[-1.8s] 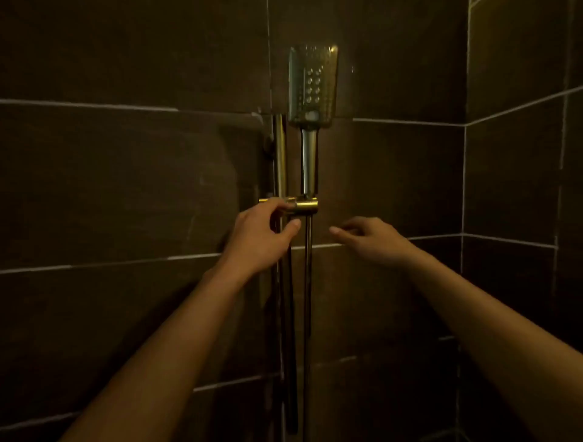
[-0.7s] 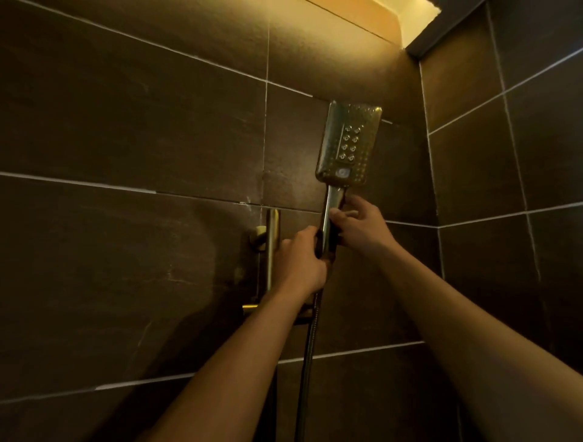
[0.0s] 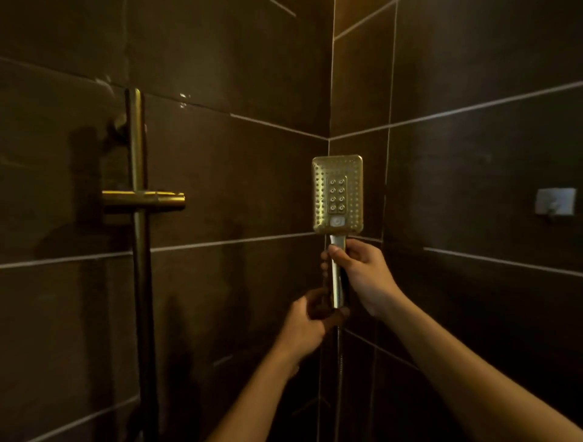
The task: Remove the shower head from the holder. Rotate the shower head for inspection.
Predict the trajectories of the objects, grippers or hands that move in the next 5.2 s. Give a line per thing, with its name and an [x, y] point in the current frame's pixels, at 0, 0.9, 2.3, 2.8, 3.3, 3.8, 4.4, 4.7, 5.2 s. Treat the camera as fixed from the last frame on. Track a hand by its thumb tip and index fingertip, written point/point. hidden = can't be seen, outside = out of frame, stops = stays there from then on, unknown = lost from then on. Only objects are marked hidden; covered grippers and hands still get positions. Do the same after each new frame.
rectangular metal shower head: [337, 216] [381, 348] [277, 359] [284, 367] [266, 365] [247, 366] [267, 364] [272, 358] [260, 362]
metal shower hose: [340, 378] outside outside outside outside outside outside outside outside
left hand: [346, 313]/[336, 296] outside outside outside outside outside outside outside outside
right hand: [333, 249]/[326, 250] [344, 359]/[350, 388] [292, 392]/[274, 389] [262, 398]/[280, 375] [286, 394]/[270, 387] [257, 400]/[271, 378] [250, 405]/[270, 378] [262, 398]/[269, 375] [269, 391]/[271, 372]

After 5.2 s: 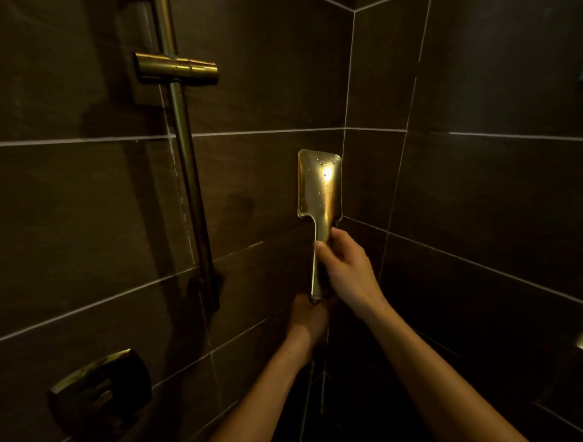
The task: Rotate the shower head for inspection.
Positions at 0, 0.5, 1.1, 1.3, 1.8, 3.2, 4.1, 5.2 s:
metal shower hose: [310, 383] [303, 386] [309, 385] [309, 390] [307, 396] [311, 388] [311, 386] [276, 377]
left hand: [337, 292]/[333, 300] [336, 290]/[328, 306] [333, 290]/[328, 300] [332, 292]/[327, 305] [334, 298]/[333, 304] [333, 303]/[334, 308] [334, 302]/[336, 306] [324, 282]/[312, 304]
right hand: [318, 241]/[317, 231] [316, 249]/[306, 238] [304, 247]/[313, 239] [306, 250]/[316, 229] [316, 252]/[306, 237] [304, 247]/[309, 236] [303, 243]/[316, 230] [325, 226]/[318, 218]

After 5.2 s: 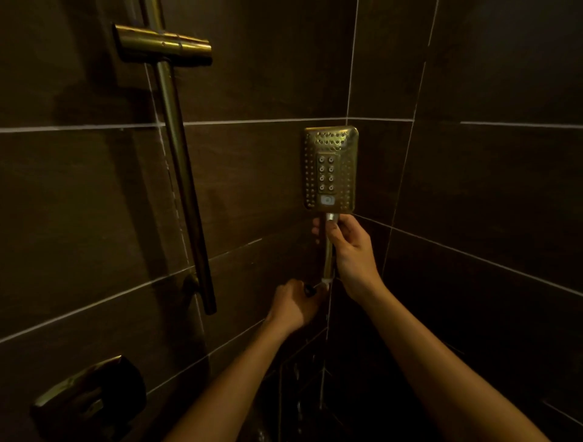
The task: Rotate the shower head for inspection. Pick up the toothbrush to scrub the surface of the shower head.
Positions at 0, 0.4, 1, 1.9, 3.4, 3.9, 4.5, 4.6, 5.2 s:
rectangular metal shower head: [328, 194] [333, 200] [322, 232] [313, 191] [442, 224] [563, 313] [523, 339] [508, 339] [388, 369]
metal shower hose: [280, 387] [250, 378] [260, 383] [229, 186] [223, 268] stops
white toothbrush: hidden hidden hidden hidden outside outside outside outside [435, 385]
left hand: [330, 282]/[317, 306] [299, 296]/[301, 282] [293, 297]/[288, 295] [225, 28]/[223, 9] [443, 291]/[455, 277] [574, 367]/[571, 358] [524, 373]/[525, 387] [512, 373]/[511, 389] [379, 403]/[378, 420]
right hand: [331, 223]/[323, 214] [336, 225]/[328, 216] [326, 255]/[319, 249] [312, 218]/[305, 210] [443, 257]/[437, 245] outside outside outside [433, 390]/[420, 391]

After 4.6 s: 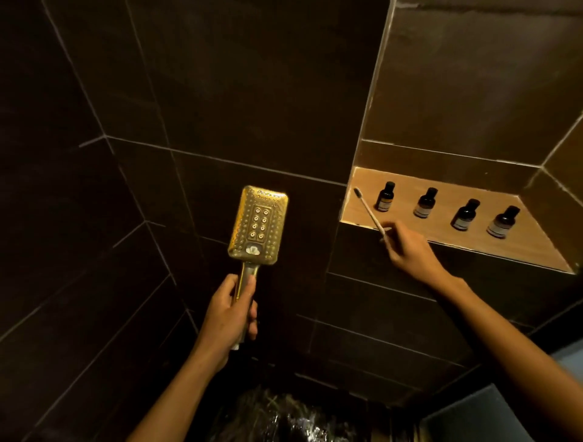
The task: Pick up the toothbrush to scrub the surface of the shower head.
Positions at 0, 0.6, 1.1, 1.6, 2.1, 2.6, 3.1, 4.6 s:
rectangular metal shower head: [254, 244] [133, 325] [74, 363] [80, 368] [94, 357] [94, 352] [90, 353] [79, 353]
white toothbrush: [375, 220] [121, 344] [32, 408] [60, 388] [80, 351] [70, 352] [87, 344] [102, 322]
left hand: [256, 276]/[259, 289] [120, 368]/[126, 384] [51, 416]/[61, 434] [60, 420]/[69, 440] [79, 405]/[85, 430] [78, 401]/[85, 424] [79, 401]/[84, 424] [68, 407]/[83, 425]
right hand: [388, 247]/[383, 231] [169, 331]/[164, 335] [111, 368]/[116, 374] [127, 354]/[137, 360] [135, 328]/[148, 331] [132, 329]/[147, 334] [142, 326]/[152, 332] [161, 313]/[164, 326]

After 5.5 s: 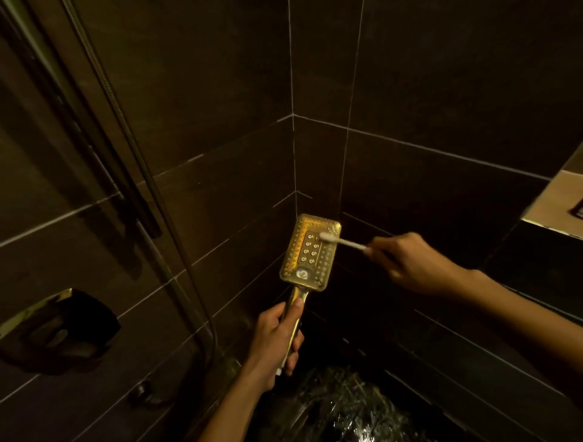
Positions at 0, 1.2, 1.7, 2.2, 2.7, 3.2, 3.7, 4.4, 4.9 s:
rectangular metal shower head: [304, 269] [310, 265] [310, 267] [301, 255] [307, 260] [314, 263] [320, 268] [319, 269] [324, 261]
white toothbrush: [355, 245] [356, 226] [346, 227] [324, 257] [323, 262] [343, 251] [354, 261] [367, 259] [375, 266]
left hand: [303, 302]/[304, 319] [305, 297]/[302, 318] [303, 299]/[303, 318] [296, 288]/[298, 308] [301, 293]/[302, 312] [308, 295]/[308, 312] [315, 300]/[316, 318] [315, 301]/[316, 318] [324, 294]/[329, 307]
right hand: [369, 258]/[365, 263] [361, 239]/[363, 250] [354, 236]/[358, 247] [337, 262]/[339, 272] [339, 260]/[338, 266] [358, 247]/[360, 255] [367, 261]/[368, 270] [380, 258]/[379, 269] [387, 267]/[385, 273]

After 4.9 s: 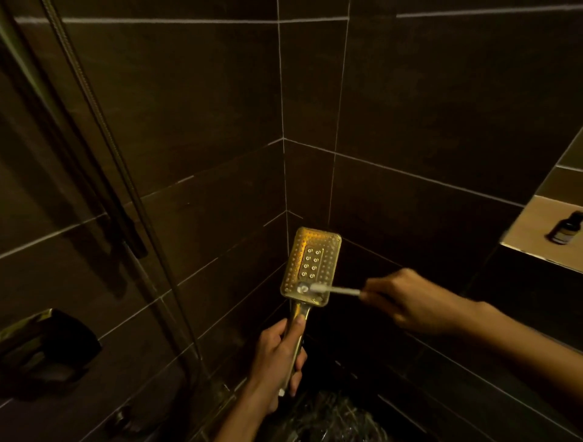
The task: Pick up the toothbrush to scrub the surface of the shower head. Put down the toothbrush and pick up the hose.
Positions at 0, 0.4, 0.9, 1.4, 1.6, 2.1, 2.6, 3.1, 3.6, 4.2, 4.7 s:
rectangular metal shower head: [305, 283] [332, 280] [394, 282] [440, 282] [456, 277] [493, 267] [479, 266] [423, 220] [311, 122] outside outside
metal shower hose: [141, 210] [141, 210] [141, 210] [141, 210] [141, 210] [141, 210] [141, 210] [141, 210] [141, 210] [141, 210] [121, 148]
white toothbrush: [350, 292] [386, 273] [438, 282] [494, 298] [569, 249] [582, 254] [577, 255] outside hidden hidden hidden
left hand: [304, 318]/[310, 330] [331, 314]/[332, 329] [390, 312]/[389, 329] [439, 310]/[430, 331] [457, 306]/[449, 326] [491, 298]/[493, 321] [478, 298]/[483, 319] [431, 277]/[423, 278] [301, 203]/[300, 209] outside outside
right hand: [365, 291]/[365, 296] [397, 274]/[395, 284] [438, 284]/[439, 294] [485, 304]/[484, 313] [570, 261]/[544, 262] [582, 264]/[575, 259] [579, 265]/[571, 252] [441, 252]/[417, 253] [302, 160]/[292, 160] [172, 15]/[159, 18] [157, 7]/[143, 10]

